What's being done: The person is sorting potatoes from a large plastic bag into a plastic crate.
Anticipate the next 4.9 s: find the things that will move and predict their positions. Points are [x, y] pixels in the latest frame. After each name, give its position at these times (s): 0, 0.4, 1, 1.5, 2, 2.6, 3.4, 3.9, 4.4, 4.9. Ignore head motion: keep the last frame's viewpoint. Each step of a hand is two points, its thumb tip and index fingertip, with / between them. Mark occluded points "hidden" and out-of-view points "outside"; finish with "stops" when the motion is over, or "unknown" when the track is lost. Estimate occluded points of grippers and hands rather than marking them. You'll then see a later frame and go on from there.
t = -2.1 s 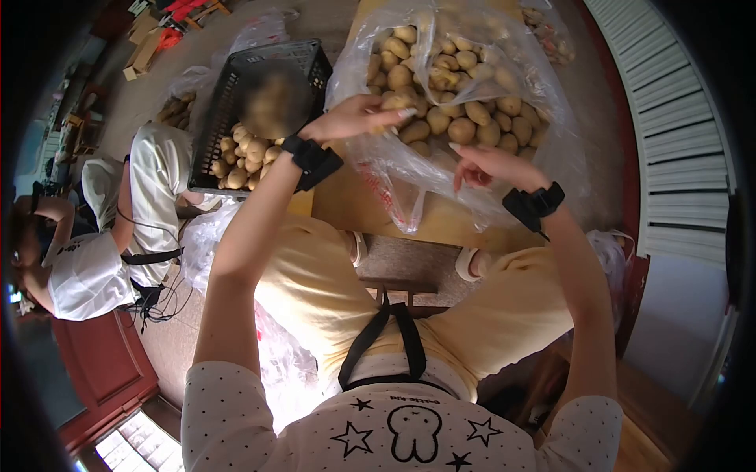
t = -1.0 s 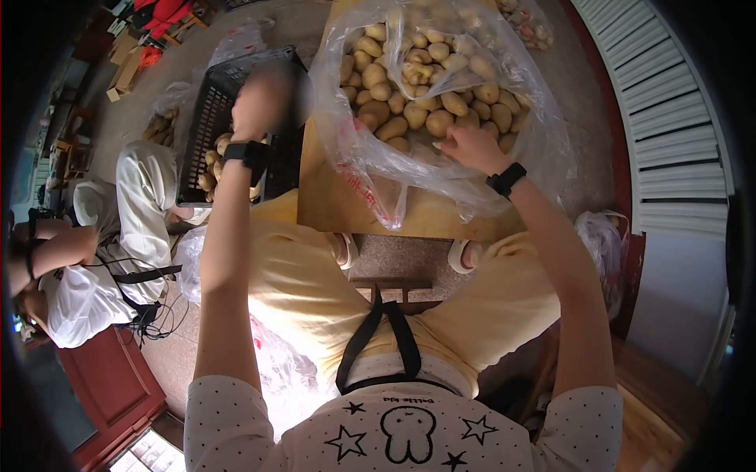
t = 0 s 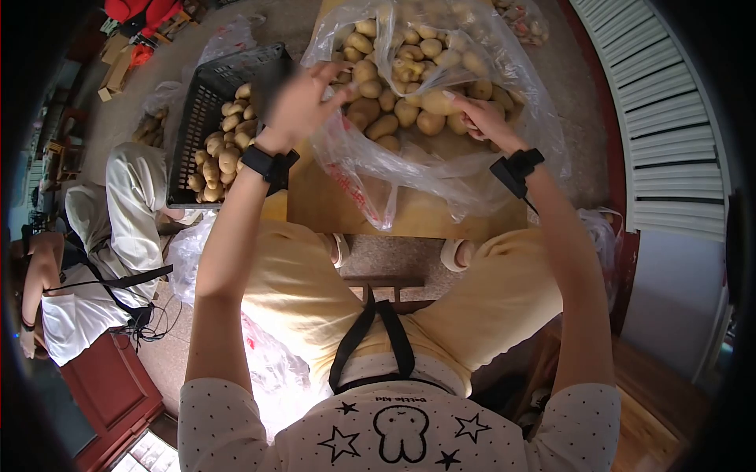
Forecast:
long oval potato: [441, 103] [409, 121] hidden hidden hidden hidden hidden hidden hidden hidden
large round potato: [431, 123] [431, 123] [431, 123] [431, 123] [431, 123] [431, 123] [430, 128] [435, 124] [417, 127] [240, 101]
left hand: [344, 87]/[340, 64] [409, 144]/[409, 106] [232, 97]/[249, 109] [197, 163]/[204, 153] [215, 102]/[228, 109] [337, 75]/[328, 70] [346, 80]/[338, 74] [355, 96]/[348, 85] [423, 152]/[404, 104] [253, 99]/[241, 114]
right hand: [453, 95]/[466, 120] [435, 106]/[449, 148] [443, 127]/[464, 138] [439, 132]/[461, 142] [448, 130]/[464, 138] [428, 142]/[442, 108] [430, 146]/[441, 121] [424, 131]/[449, 132] [439, 114]/[419, 157] [434, 126]/[423, 152]

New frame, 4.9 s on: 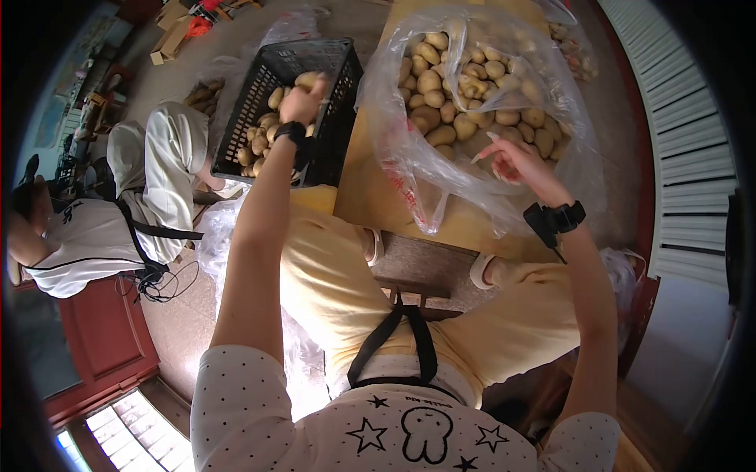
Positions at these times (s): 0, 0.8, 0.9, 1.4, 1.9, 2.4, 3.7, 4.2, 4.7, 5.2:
large clear plastic bag of potatoes: [482, 118] [482, 118] [482, 118] [482, 118] [483, 127] [482, 118] [473, 105] [475, 114] [476, 133] [477, 132]
left hand: [325, 82]/[308, 95] [357, 49]/[352, 74] [397, 61]/[381, 87] [443, 167]/[455, 141] [439, 186]/[440, 167] [430, 178]/[425, 174] [419, 166]/[417, 165] [414, 187]/[414, 184] [418, 215]/[417, 210] [435, 215]/[423, 207]
right hand: [497, 135]/[483, 158] [513, 138]/[515, 166] [518, 141]/[521, 163] [517, 169]/[520, 160] [555, 197]/[564, 166] [581, 170]/[586, 170] [561, 129]/[555, 134] [571, 123]/[568, 137] [573, 126]/[567, 136] [576, 135]/[570, 141]

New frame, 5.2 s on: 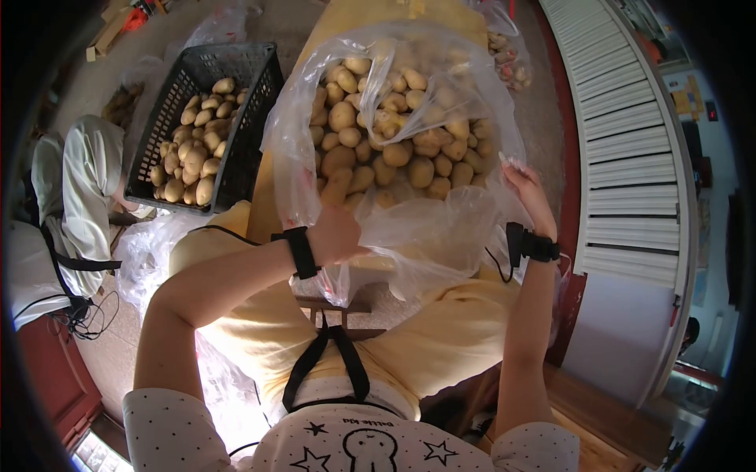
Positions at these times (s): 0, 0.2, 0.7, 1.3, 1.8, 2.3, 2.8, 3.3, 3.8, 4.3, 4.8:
knobby yellow potato: [387, 123] [387, 123] [387, 123] [387, 123] [387, 123] [401, 123] [316, 47] [189, 143] hidden hidden hidden
smooth oblong potato: hidden hidden [388, 172] [388, 172] [388, 172] [388, 172] [388, 172] [388, 172] [388, 172] [388, 172] [372, 167]
left hand: [351, 246]/[337, 238] [381, 165]/[359, 147] [418, 32]/[433, 47] [424, 15]/[421, 7] [413, 143]/[408, 100] [397, 144]/[400, 102] [296, 26]/[327, 76] [185, 130]/[195, 145] [355, 150]/[362, 133] [354, 195]/[322, 181] [394, 153]/[371, 180]
right hand: [505, 162]/[498, 166] [503, 156]/[496, 163] [511, 166]/[507, 180] [534, 202]/[534, 202] [551, 160]/[568, 152] [533, 153]/[549, 139] [522, 152]/[532, 135] [503, 152]/[511, 132] [444, 176]/[448, 175] [411, 219]/[416, 213] [380, 207]/[406, 192]

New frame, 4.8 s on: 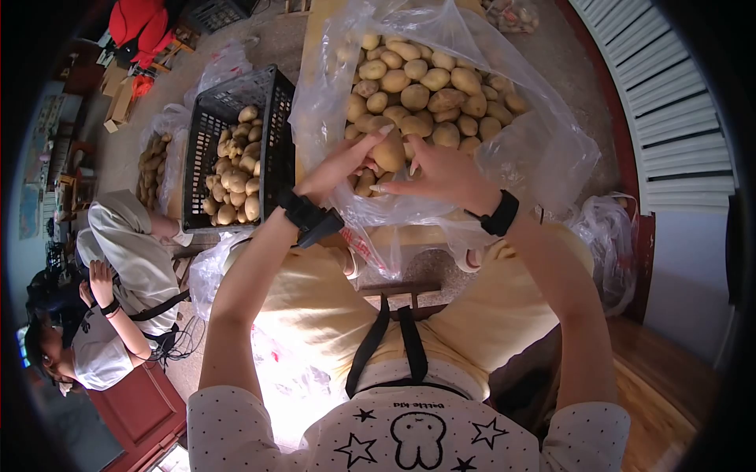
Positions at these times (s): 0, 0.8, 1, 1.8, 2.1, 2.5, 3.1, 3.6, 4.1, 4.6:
smooth oblong potato: [386, 150] [396, 146] [314, 103] hidden hidden hidden hidden hidden hidden hidden
left hand: [388, 134]/[382, 165] [392, 173]/[370, 147] [314, 118]/[302, 123] [237, 145]/[251, 148] [232, 131]/[262, 143] [238, 126]/[268, 141] [238, 130]/[266, 145] stops
right hand: [388, 190]/[418, 166] [398, 141]/[415, 185] [404, 138]/[414, 181] [408, 163]/[415, 184] [407, 166]/[417, 189] [408, 169]/[420, 191] [408, 175]/[421, 191] [410, 178]/[422, 190] unknown

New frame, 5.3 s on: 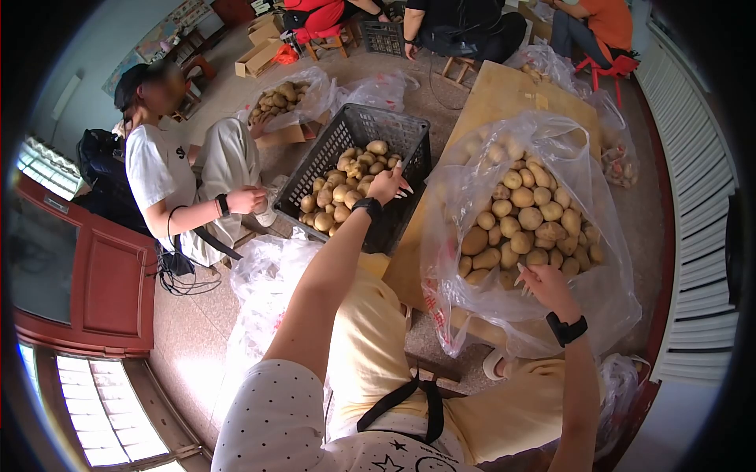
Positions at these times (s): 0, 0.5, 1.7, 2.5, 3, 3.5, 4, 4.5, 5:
left hand: [400, 161]/[405, 188] [401, 162]/[406, 187] [400, 163]/[404, 187] [382, 114]/[380, 95] outside unknown
right hand: [523, 270]/[525, 280] [525, 270]/[528, 279] [533, 263]/[536, 258] [586, 248]/[579, 227] [669, 450]/[672, 424] unknown

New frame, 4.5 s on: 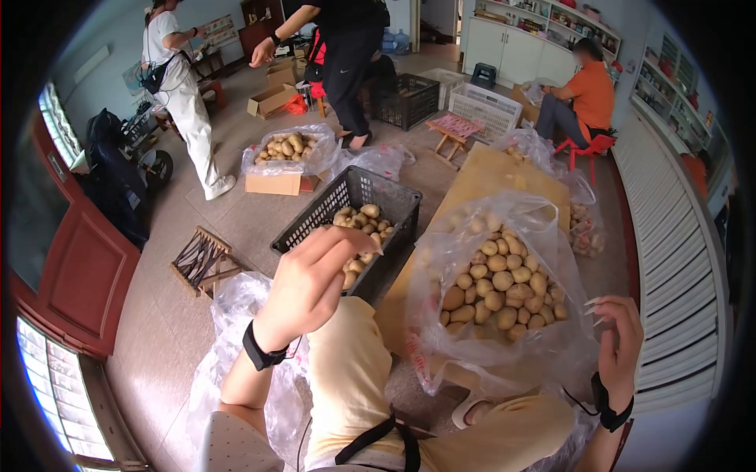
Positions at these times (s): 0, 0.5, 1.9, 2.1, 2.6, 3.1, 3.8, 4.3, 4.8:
crumpled empty plastic bag with red print: [242, 342] [242, 342] [242, 342] [242, 342] [242, 342] [242, 342] [242, 342] [253, 356] [248, 369]
left hand: [327, 275]/[359, 250] [333, 273]/[360, 254] [350, 269]/[362, 259] [348, 269]/[360, 259] [349, 269]/[360, 259] [341, 271]/[359, 261] [309, 325]/[306, 309] [302, 347]/[281, 349] [282, 377]/[270, 378]
right hand: [615, 331]/[604, 312] [605, 335]/[592, 316] [578, 325]/[573, 305] [577, 326]/[572, 305] [575, 324]/[572, 302] [576, 320]/[574, 304] [562, 323]/[561, 304] stops

